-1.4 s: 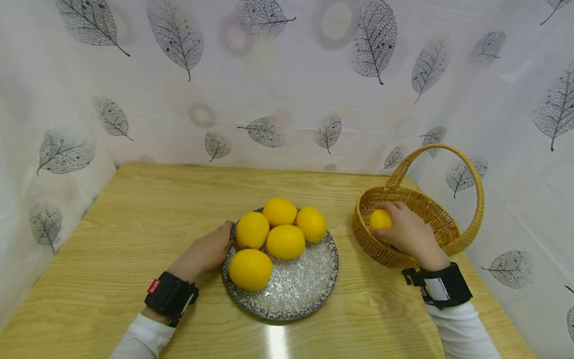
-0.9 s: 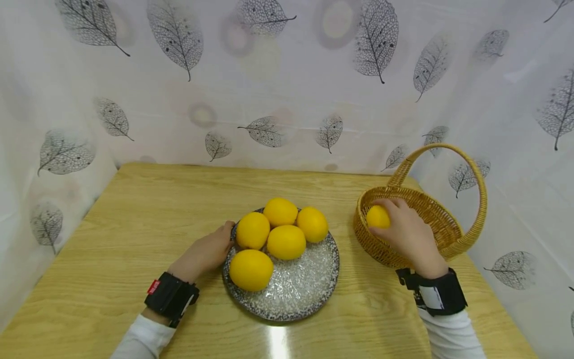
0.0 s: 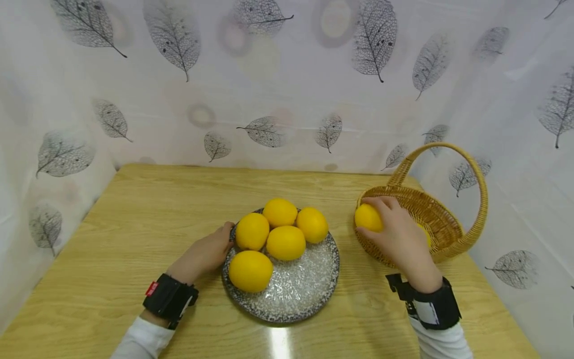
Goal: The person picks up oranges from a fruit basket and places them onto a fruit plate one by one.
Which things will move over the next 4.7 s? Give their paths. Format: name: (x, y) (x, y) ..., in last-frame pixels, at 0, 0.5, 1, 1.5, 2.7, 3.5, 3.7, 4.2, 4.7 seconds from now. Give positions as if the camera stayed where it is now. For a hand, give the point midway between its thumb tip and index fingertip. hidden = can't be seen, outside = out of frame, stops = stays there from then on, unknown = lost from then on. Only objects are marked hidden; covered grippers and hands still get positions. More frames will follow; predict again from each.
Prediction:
yellow orange: (370, 218) (349, 226) (321, 246) (297, 268) (286, 279) stops
right hand: (362, 215) (340, 223) (311, 246) (288, 274) (280, 286) stops

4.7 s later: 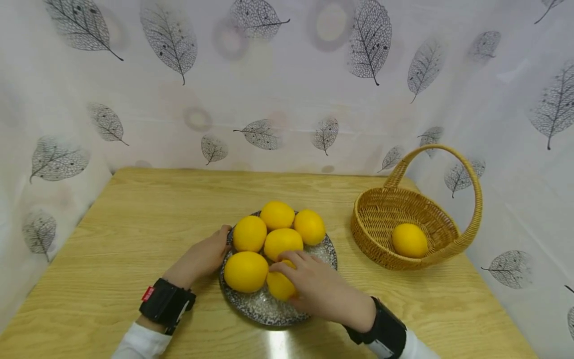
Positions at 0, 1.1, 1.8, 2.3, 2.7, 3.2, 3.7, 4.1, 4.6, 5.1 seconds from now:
yellow orange: (410, 241) (410, 241) (403, 237) (399, 233) (394, 228) (385, 222) (385, 216) (385, 214) (383, 212) (383, 207)
right hand: (278, 287) (364, 201) (390, 223) (396, 233) (389, 224) (375, 218) (376, 215) (375, 212) (375, 211) (377, 206)

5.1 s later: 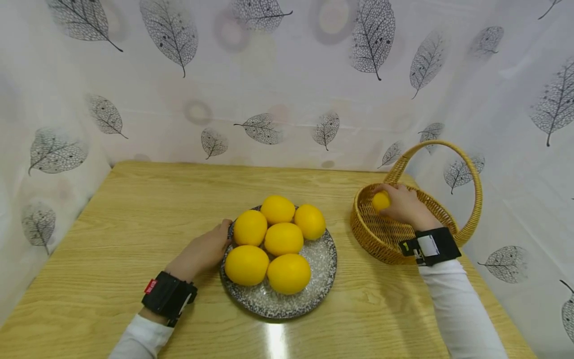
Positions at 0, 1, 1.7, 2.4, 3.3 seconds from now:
yellow orange: (384, 202) (370, 206) (339, 229) (320, 250) (316, 257)
right hand: (378, 202) (363, 206) (334, 228) (317, 249) (312, 258)

